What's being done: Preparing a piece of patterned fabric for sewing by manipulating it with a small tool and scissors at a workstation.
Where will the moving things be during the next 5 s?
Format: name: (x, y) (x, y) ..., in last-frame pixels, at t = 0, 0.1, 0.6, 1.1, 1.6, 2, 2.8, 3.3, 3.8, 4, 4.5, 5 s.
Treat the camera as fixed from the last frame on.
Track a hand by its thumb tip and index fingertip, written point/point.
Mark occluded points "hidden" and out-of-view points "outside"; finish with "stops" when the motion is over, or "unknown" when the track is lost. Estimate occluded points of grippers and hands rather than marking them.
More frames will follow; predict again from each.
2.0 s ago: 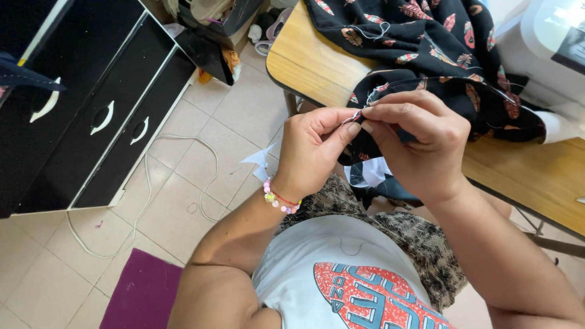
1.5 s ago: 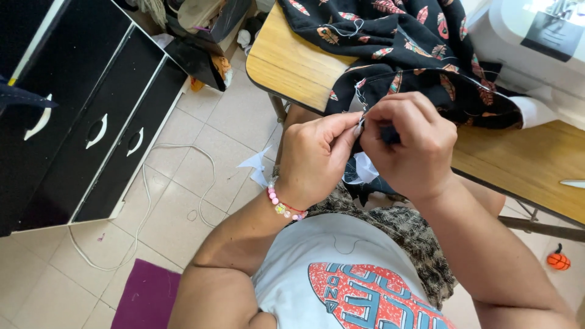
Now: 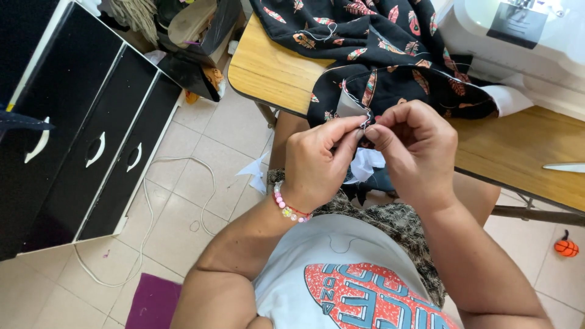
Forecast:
left hand: (357, 130)/(365, 118) (359, 130)/(366, 119) (370, 132)/(378, 129) (381, 133)/(389, 131) (386, 141)/(393, 141) (379, 134)/(387, 144) (381, 141)/(396, 134) (399, 129)/(398, 130) (403, 135)/(402, 132) (406, 134)/(402, 133) (400, 127)/(398, 136) (403, 130)/(399, 129)
right hand: (367, 125)/(381, 130) (373, 123)/(386, 131) (388, 123)/(401, 131) (403, 118)/(412, 130) (411, 128)/(415, 139) (381, 134)/(394, 145) (391, 141)/(404, 132) (410, 139)/(430, 123) (426, 137)/(424, 145) (424, 141)/(422, 148) (416, 137)/(415, 152) (417, 143)/(437, 116)

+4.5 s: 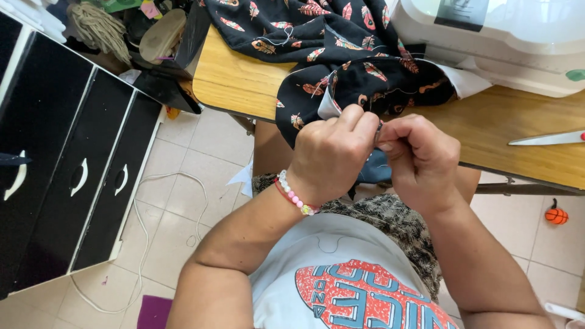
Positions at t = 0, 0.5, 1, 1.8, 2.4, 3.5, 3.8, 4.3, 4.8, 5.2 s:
black feather-print fabric: (335, 55) (334, 55) (332, 56) (333, 57) (334, 57) (333, 58) (334, 57) (337, 53) (352, 35) (335, 45)
scissors with red and black handles: (562, 138) (562, 138) (562, 138) (562, 138) (562, 138) (562, 138) (562, 138) (562, 138) outside (572, 138)
left hand: (366, 123)/(366, 132) (367, 126)/(364, 126) (356, 116)/(364, 110) (344, 120)/(341, 124) (373, 139)/(360, 127) (364, 129)/(362, 133) (365, 130)/(360, 126) (375, 127)/(374, 131) (369, 95)/(370, 99) (369, 95)/(367, 98)
right hand: (383, 131)/(384, 145) (384, 137)/(400, 108) (383, 134)/(383, 125) (390, 137)/(380, 129) (376, 137)/(373, 122) (382, 126)/(378, 122) (380, 128)/(375, 125) (381, 119)/(396, 109) (535, 150)/(532, 126) (550, 149)/(533, 134)

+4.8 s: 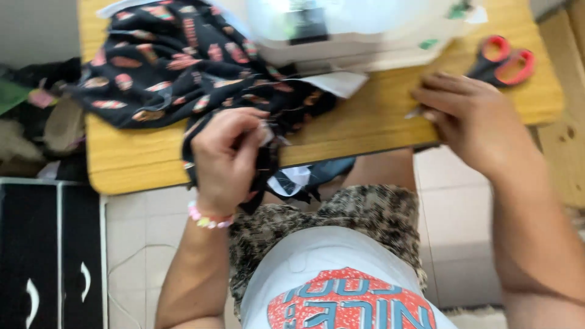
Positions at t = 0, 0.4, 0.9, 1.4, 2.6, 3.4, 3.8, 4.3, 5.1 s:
black feather-print fabric: (215, 82) (205, 96) (190, 94) (192, 93) (197, 97) stops
scissors with red and black handles: (477, 77) (443, 97) (341, 105) (343, 105) (291, 104) (318, 111) (336, 113) (347, 115) (350, 119)
left hand: (259, 128)/(262, 131) (259, 127)/(258, 132) (251, 125)/(254, 130) (253, 124)/(255, 127) (248, 130)/(248, 136) (257, 130)/(261, 134) (261, 127)/(261, 133) stops
right hand: (425, 113)/(413, 93) (437, 106)/(419, 98) (290, 116)/(288, 113) (289, 117)/(288, 113) (280, 121)/(282, 115) (281, 119)/(271, 108) (286, 120)/(280, 115) (289, 119)/(304, 119) (291, 117)/(308, 122)

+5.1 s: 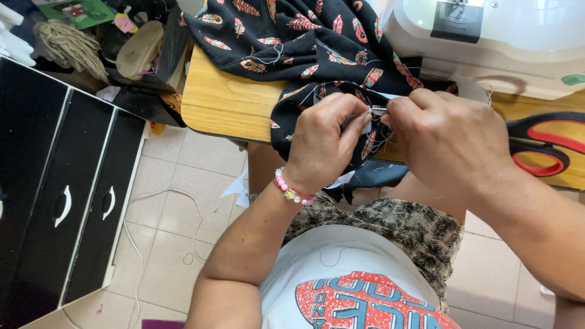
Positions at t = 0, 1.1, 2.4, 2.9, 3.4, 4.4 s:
scissors with red and black handles: (484, 133) (425, 113) (491, 143) (490, 144) (458, 129) (493, 132)
right hand: (394, 113)/(409, 123) (394, 119)/(387, 116) (401, 120)/(412, 128) (420, 128)/(413, 137) (387, 127)/(391, 120) (415, 115)/(413, 53)

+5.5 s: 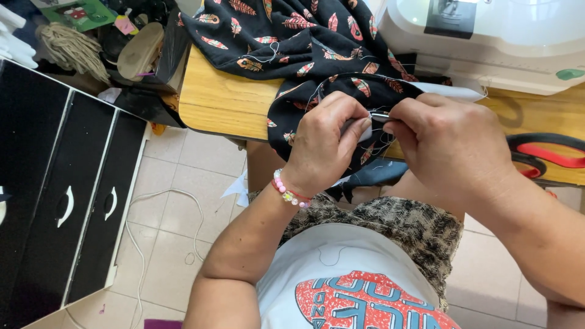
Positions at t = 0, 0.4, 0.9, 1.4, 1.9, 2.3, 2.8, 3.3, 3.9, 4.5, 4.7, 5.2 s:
scissors with red and black handles: (484, 143) (485, 141) (426, 100) (422, 109) (490, 129) (482, 148) (485, 149) (486, 149) (486, 148) (470, 118) (409, 111) (416, 102)
left hand: (366, 118)/(364, 123) (367, 117)/(364, 123) (355, 116)/(357, 118) (371, 116)/(369, 118) (373, 115)/(368, 120) (373, 115)/(368, 120) (373, 115)/(367, 120) (373, 115)/(367, 120) (371, 117)/(367, 125) (362, 115)/(359, 120) (378, 124)/(367, 122) (375, 120)/(374, 124)
right hand: (392, 121)/(402, 125) (400, 121)/(407, 124) (400, 112)/(399, 109) (400, 115)/(388, 111) (411, 112)/(423, 39) (409, 125)/(389, 102) (405, 128)/(402, 118) (404, 125)/(399, 116) (422, 132)/(395, 115) (400, 111)/(397, 107) (390, 116)/(384, 114) (399, 112)/(393, 106)

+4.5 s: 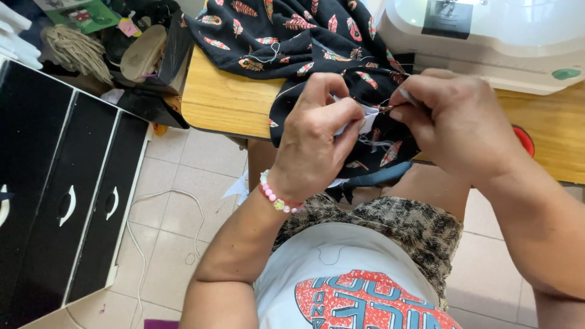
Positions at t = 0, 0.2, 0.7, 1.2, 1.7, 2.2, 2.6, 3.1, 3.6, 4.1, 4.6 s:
scissors with red and black handles: (466, 119) (407, 112) (414, 103) (485, 141) (479, 145) (480, 145) (479, 145) (456, 129) (407, 115) (487, 137) (481, 144)
left hand: (360, 115)/(358, 120) (377, 124)/(366, 123) (373, 120)/(373, 124) (368, 113)/(362, 119) (369, 115)/(363, 120) (369, 116)/(365, 121) (369, 117)/(364, 124) (368, 121)/(370, 123) (372, 118)/(371, 121) (372, 114)/(368, 117) (370, 115)/(367, 119)
right hand: (399, 112)/(395, 108) (389, 117)/(383, 115) (398, 113)/(391, 107) (394, 121)/(395, 122) (387, 122)/(401, 127) (388, 122)/(403, 126) (389, 119)/(403, 135) (390, 119)/(386, 119) (394, 122)/(387, 119) (406, 120)/(387, 94) (395, 122)/(400, 119)

